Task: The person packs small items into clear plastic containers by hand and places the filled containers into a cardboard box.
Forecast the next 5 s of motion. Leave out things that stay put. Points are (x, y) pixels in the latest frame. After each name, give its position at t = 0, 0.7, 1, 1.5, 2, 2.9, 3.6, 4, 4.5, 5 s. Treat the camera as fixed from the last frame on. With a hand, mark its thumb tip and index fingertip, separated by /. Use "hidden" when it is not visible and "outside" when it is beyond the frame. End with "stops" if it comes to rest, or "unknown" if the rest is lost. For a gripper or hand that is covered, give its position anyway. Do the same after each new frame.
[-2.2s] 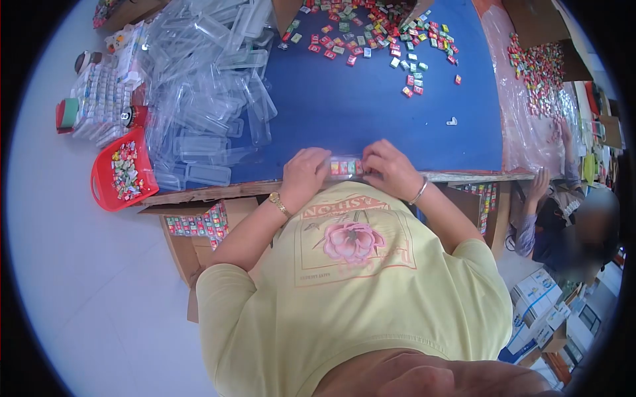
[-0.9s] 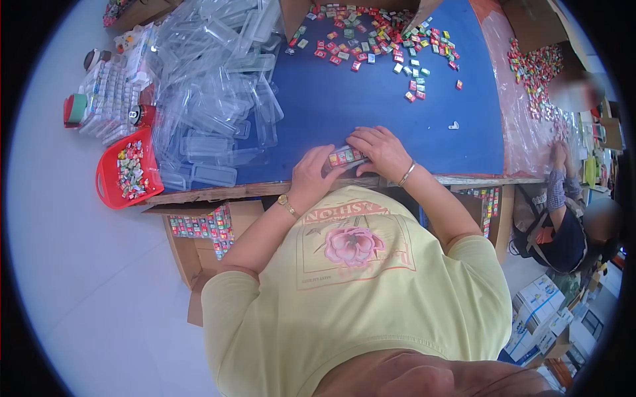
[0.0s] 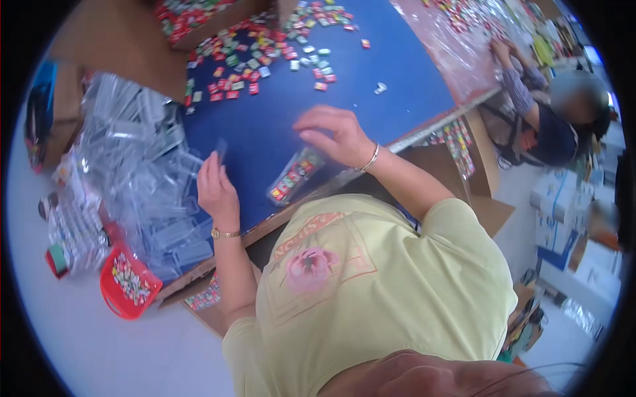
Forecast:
clear plastic container: (218, 155) (280, 141) stops
left hand: (220, 167)/(212, 154) (275, 148)/(274, 136) (260, 92)/(257, 76) (265, 103)/(258, 95) (276, 90)/(265, 83) (265, 114)/(263, 104) (246, 130)/(240, 118) (259, 123)/(256, 112) (271, 122)/(266, 104) (274, 119)/(271, 104)
right hand: (307, 143)/(301, 132) (402, 57)/(397, 42) (302, 83)/(300, 69) (283, 84)/(285, 80) (282, 80)/(278, 76) (298, 78)/(293, 68) (280, 76)/(275, 67) (293, 90)/(289, 81) (292, 107)/(282, 91) (293, 83)/(286, 71)

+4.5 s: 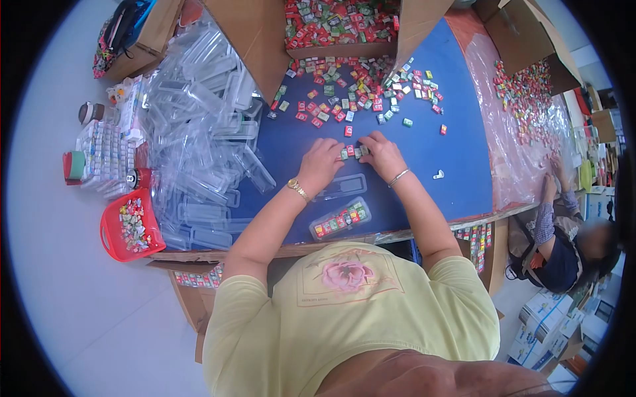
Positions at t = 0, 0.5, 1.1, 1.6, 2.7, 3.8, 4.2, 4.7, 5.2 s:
clear plastic container: (341, 187) (341, 187) (341, 187) (341, 187) (344, 179) (340, 221) stops
clear plastic container: hidden hidden hidden hidden hidden (252, 174) (317, 182) (325, 182) (325, 182)
row of small wrapped candies: (352, 152) (355, 154) (356, 154) (344, 180) (346, 178) (340, 222) stops
left hand: (340, 164)/(343, 147) (344, 163)/(347, 149) (342, 164)/(345, 151) (329, 188)/(332, 177) (332, 196)/(335, 180) (264, 178)/(246, 167) (302, 175)/(304, 170) (317, 132)/(318, 121) (323, 135)/(325, 127)
right hand: (363, 159)/(360, 142) (373, 139)/(372, 126) (369, 162)/(363, 145) (360, 183)/(353, 171) (363, 173)/(364, 167) (361, 200)/(355, 188) (342, 144)/(341, 133) (354, 130)/(349, 123) (346, 124)/(340, 117)

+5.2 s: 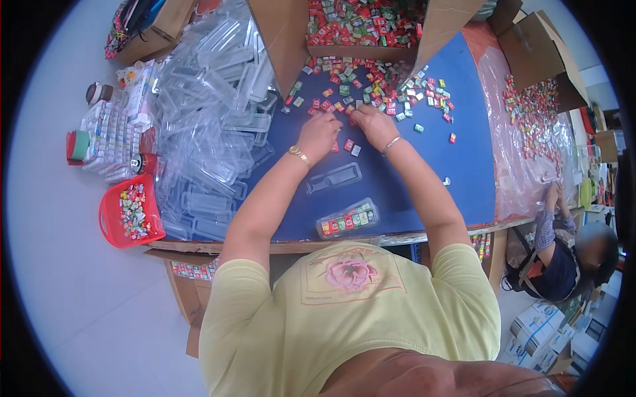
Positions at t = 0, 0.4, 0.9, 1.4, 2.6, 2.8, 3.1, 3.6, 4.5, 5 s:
clear plastic container: (334, 179) (334, 179) (334, 179) (334, 179) (334, 179) (334, 179) (334, 179) (334, 179) (325, 193) (322, 195)
row of small wrapped candies: hidden (346, 147) (353, 152) (347, 153) (356, 157) (358, 156) (354, 157) (342, 177) (331, 183) (329, 183)
left hand: (336, 134)/(338, 126) (333, 154)/(329, 140) (340, 162)/(344, 146) (333, 160)/(340, 144) (344, 168)/(347, 153) (343, 169)/(347, 152) (343, 168)/(347, 152) (332, 184)/(334, 174) (317, 195)/(318, 191) (317, 197)/(316, 182)
right hand: (359, 125)/(353, 117) (363, 149)/(362, 141) (367, 148)/(370, 138) (356, 158)/(353, 144) (408, 134)/(409, 123) (378, 154)/(378, 140) (368, 166)/(363, 147) (354, 179)/(349, 169) (347, 184)/(348, 180) (344, 187)/(344, 180)

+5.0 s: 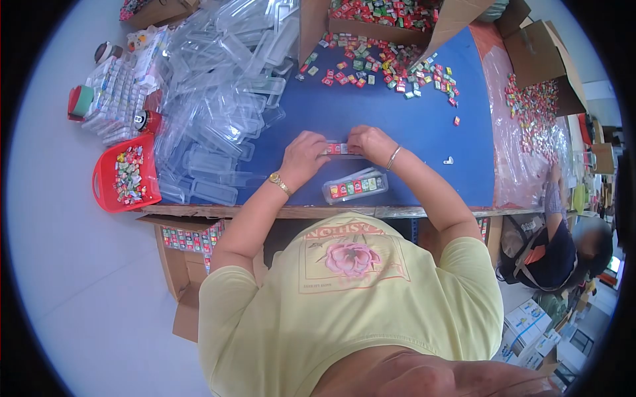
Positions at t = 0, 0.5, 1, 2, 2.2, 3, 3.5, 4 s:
clear plastic container: (339, 148) (341, 149) (352, 191) (363, 194) (366, 191) (194, 267) (200, 253) (202, 255)
row of small wrapped candies: (339, 149) (341, 149) (351, 190) (363, 191) (367, 187) (195, 265) (201, 252) (204, 253)
left hand: (325, 161)/(327, 145) (329, 163)/(330, 146) (350, 202)/(347, 169) (351, 193)/(353, 185) (352, 193)/(353, 185) (200, 276)/(196, 274) (204, 261)/(200, 258) (198, 252)/(200, 250)
right hand: (353, 155)/(353, 147) (365, 160)/(360, 148) (372, 197)/(365, 184) (372, 192)/(362, 178) (373, 191)/(365, 178) (270, 231)/(253, 227) (270, 210)/(258, 206) (275, 207)/(265, 205)

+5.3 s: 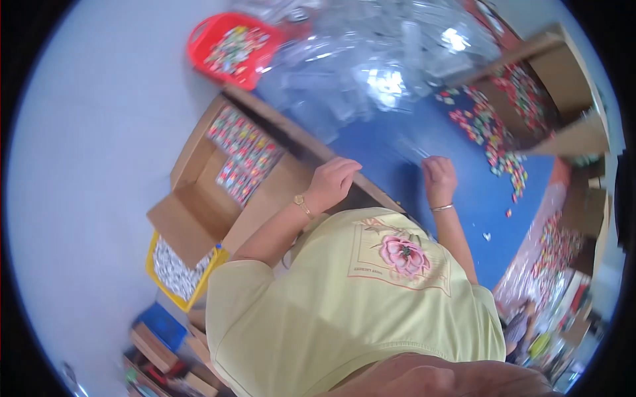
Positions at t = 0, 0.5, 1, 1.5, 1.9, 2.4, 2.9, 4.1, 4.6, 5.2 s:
clear plastic container: (412, 152) (453, 186) (441, 179) (440, 178) (451, 186) (459, 195) (461, 210) stops
left hand: (347, 170)/(356, 166) (418, 192)/(429, 185) (419, 190)/(428, 185) (419, 191)/(429, 187) (421, 188)/(430, 186) (421, 190)/(430, 188) (431, 185)/(441, 180) (439, 169)/(447, 161) (429, 181)/(439, 172) (429, 181)/(437, 175)
right hand: (424, 163)/(426, 159) (483, 140)/(489, 135) (484, 121)/(486, 114) (518, 88)/(525, 82) (507, 102)/(511, 100) (511, 103)/(522, 99) (473, 147)/(479, 134) (458, 181)/(465, 179) (447, 195)/(453, 189) (452, 181)/(456, 179)

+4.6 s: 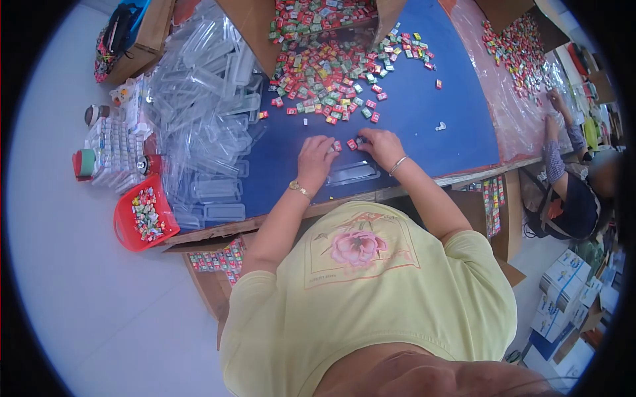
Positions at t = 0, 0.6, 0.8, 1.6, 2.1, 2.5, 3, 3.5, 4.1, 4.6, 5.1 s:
clear plastic container: hidden hidden hidden hidden hidden hidden hidden hidden hidden (252, 121) (292, 139)
row of small wrapped candies: (346, 145) (347, 145) (348, 146) (351, 147) (351, 147) (349, 148) (349, 145) (350, 150) (351, 179) stops
left hand: (334, 154)/(332, 140) (333, 156)/(333, 145) (331, 156)/(330, 144) (319, 131)/(315, 120) (325, 158)/(317, 147) (334, 163)/(332, 143) (343, 159)/(341, 140) (341, 162)/(342, 150) (338, 190)/(337, 184) (267, 138)/(265, 130) (292, 147)/(290, 135)
right hand: (362, 145)/(361, 135) (351, 133)/(352, 127) (339, 152)/(342, 146) (371, 114)/(369, 104) (377, 146)/(375, 133) (369, 152)/(359, 134) (365, 149)/(357, 136) (365, 155)/(359, 145) (371, 181)/(368, 170) (370, 138)/(368, 128) (361, 139)/(360, 128)

